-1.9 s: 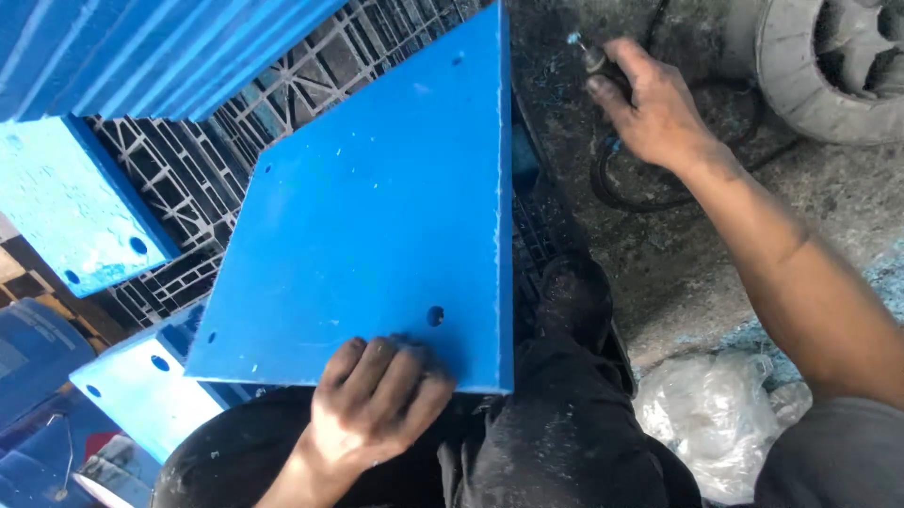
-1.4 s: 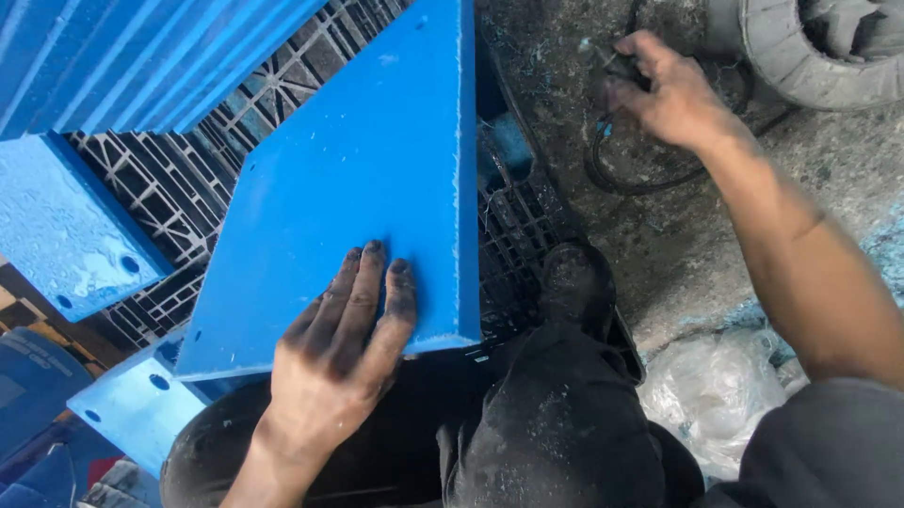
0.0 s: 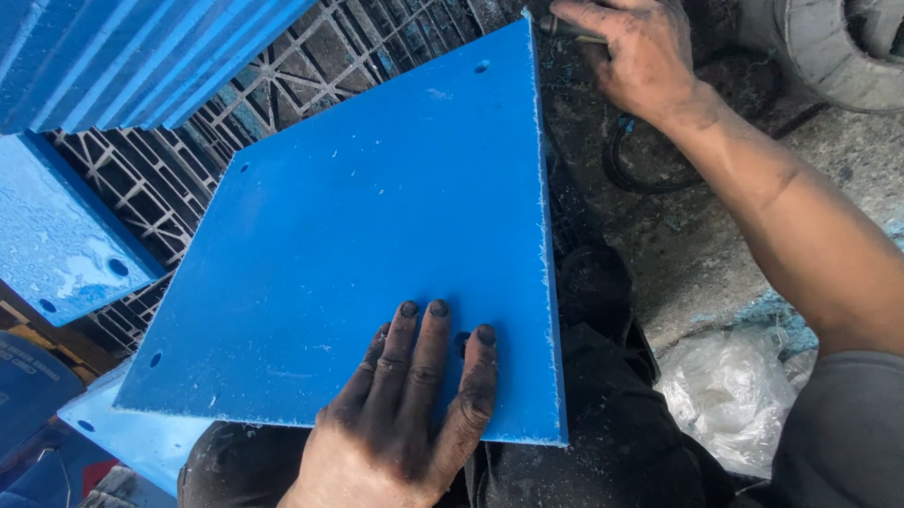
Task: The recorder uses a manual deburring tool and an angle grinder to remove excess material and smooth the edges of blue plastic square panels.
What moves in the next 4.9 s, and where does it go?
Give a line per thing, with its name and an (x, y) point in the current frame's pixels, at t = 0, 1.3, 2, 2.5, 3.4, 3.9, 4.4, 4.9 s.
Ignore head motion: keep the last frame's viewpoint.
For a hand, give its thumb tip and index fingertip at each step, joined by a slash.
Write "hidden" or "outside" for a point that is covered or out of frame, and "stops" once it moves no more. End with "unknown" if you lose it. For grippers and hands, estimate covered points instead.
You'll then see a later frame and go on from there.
blue square plastic panel: (374, 254) (368, 265) (350, 341) (328, 375) (312, 365) (308, 371) (398, 273) (367, 294)
dark-handled deburring tool: (572, 28) (585, 147) (600, 309) (610, 415) (594, 452) (750, 357) (845, 299) (818, 273)
left hand: (468, 393)/(481, 333) (472, 402)/(483, 334) (453, 424)/(480, 367) (447, 434)/(476, 382) (440, 424)/(463, 379) (438, 461)/(427, 434) (232, 380)/(173, 384) (211, 459)/(210, 447)
right hand: (597, 45)/(563, 19) (626, 170)/(576, 131) (648, 333)/(601, 302) (648, 434)/(612, 408) (528, 464)/(535, 418) unknown

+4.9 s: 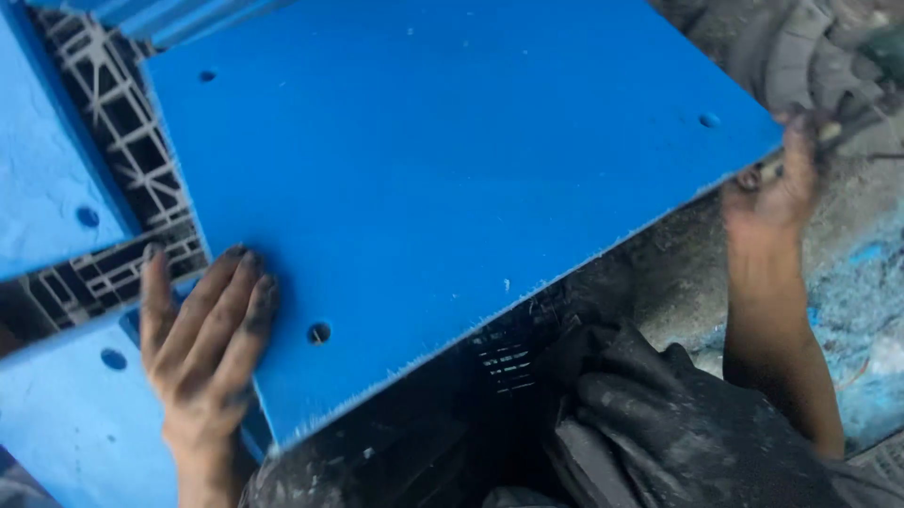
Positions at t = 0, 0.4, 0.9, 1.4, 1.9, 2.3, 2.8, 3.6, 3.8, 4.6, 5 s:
blue square plastic panel: (438, 155) (531, 133) (665, 72) (705, 61) (715, 79) (708, 84) (797, 82) outside outside (651, 66) outside
dark-handled deburring tool: (780, 162) (745, 150) (741, 165) (693, 178) (658, 200) (659, 195) (669, 213) (895, 368) outside outside (815, 381)
left hand: (266, 309)/(271, 291) (595, 291)/(602, 269) (615, 253)/(630, 227) (666, 202)/(680, 192) (675, 211)/(696, 198) (667, 210)/(691, 199) (748, 194)/(773, 186) outside (871, 188)/outside outside outside
right hand: (798, 129)/(783, 138) (719, 142)/(728, 142) (733, 168)/(741, 151) (680, 185)/(712, 164) (650, 206)/(662, 190) (649, 204)/(661, 187) (662, 214)/(670, 205) (876, 380)/(890, 343) outside (885, 384)/outside (818, 388)/(780, 358)

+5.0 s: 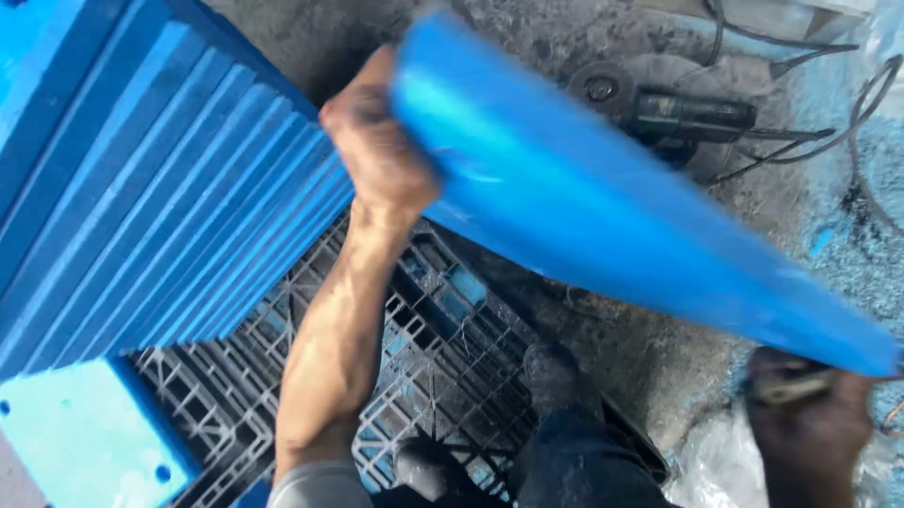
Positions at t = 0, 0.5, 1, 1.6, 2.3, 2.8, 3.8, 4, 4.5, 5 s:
blue square plastic panel: (607, 212) (480, 244) (421, 285) (424, 272) (428, 272) (431, 265) (374, 313) (379, 307) (414, 292) (442, 276)
dark-handled deburring tool: (791, 384) (605, 283) (630, 218) (585, 230) (578, 235) (596, 262) (636, 289) (600, 292) (608, 307) (662, 188)
left hand: (351, 96)/(390, 56) (472, 317)/(339, 276) (428, 347)/(406, 320) (456, 337)/(458, 328) (455, 340)/(453, 342) (463, 327)/(459, 316) (470, 318)/(466, 319) (472, 320)/(468, 312) stops
right hand: (792, 391)/(748, 369) (630, 242)/(605, 253) (614, 232)/(618, 217) (587, 240)/(571, 220) (584, 249)/(571, 228) (592, 278)/(579, 252) (607, 349)/(603, 275) (571, 335)/(565, 307) (569, 338)/(563, 314) (629, 211)/(630, 205)

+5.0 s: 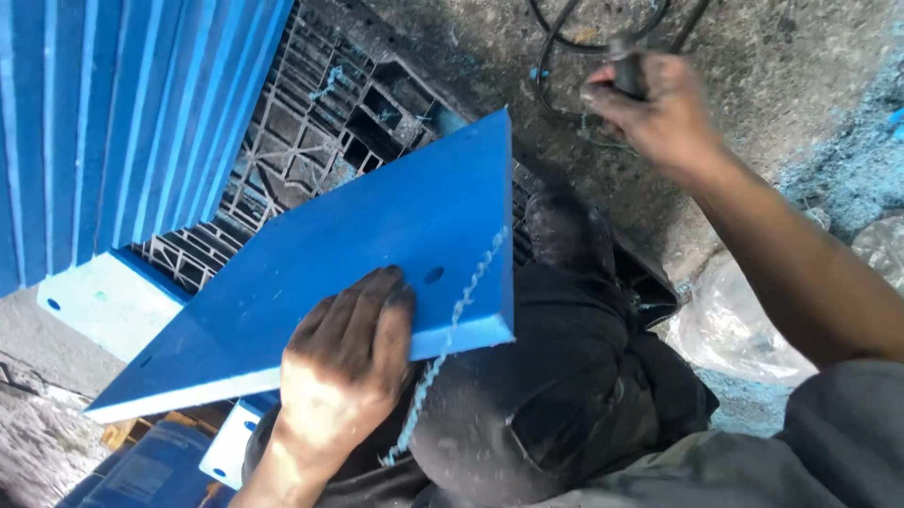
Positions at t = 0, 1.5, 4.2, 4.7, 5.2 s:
blue square plastic panel: (353, 261) (241, 294) outside hidden hidden
dark-handled deburring tool: (626, 71) (602, 107) (556, 134) stops
left hand: (399, 310)/(398, 298) (383, 335)/(367, 295) unknown
right hand: (587, 109)/(587, 98) (600, 115)/(585, 86) outside unknown

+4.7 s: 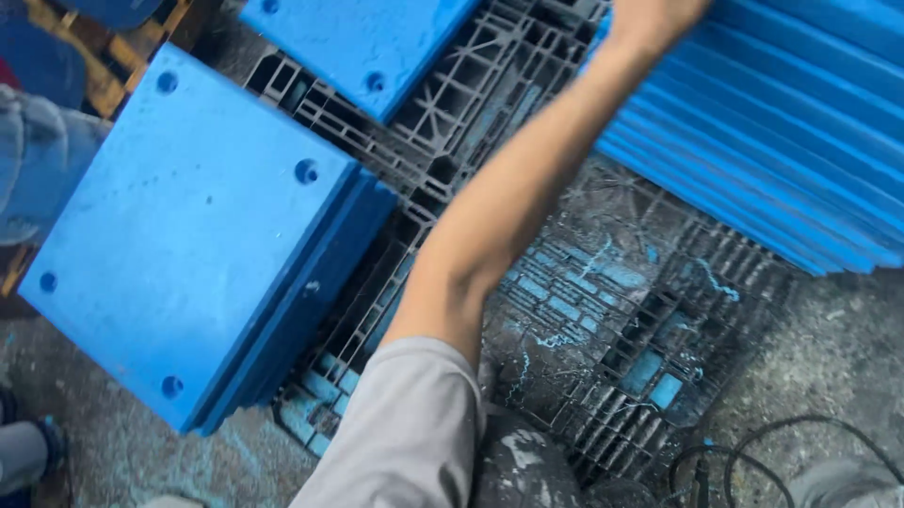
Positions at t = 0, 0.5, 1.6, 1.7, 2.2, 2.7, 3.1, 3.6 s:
dark-handled deburring tool: (702, 483) (702, 483) (702, 483) (702, 483) outside outside outside outside
blue square plastic panel: (186, 233) (186, 233) (481, 319) (482, 329) (644, 379) (571, 339) (574, 358) (580, 379)

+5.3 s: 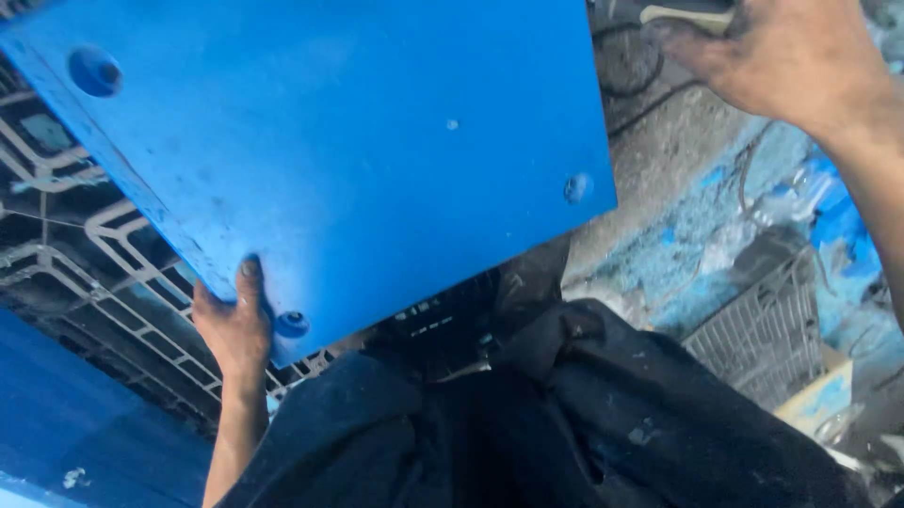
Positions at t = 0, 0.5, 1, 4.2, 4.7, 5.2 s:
blue square plastic panel: (339, 127) (351, 126) (345, 122) (289, 99) (265, 98) (268, 103)
left hand: (251, 263)/(235, 262) (263, 262)/(241, 264) (267, 258)/(248, 269) (277, 274)/(265, 274) (272, 270)/(263, 269) (269, 268)/(264, 266)

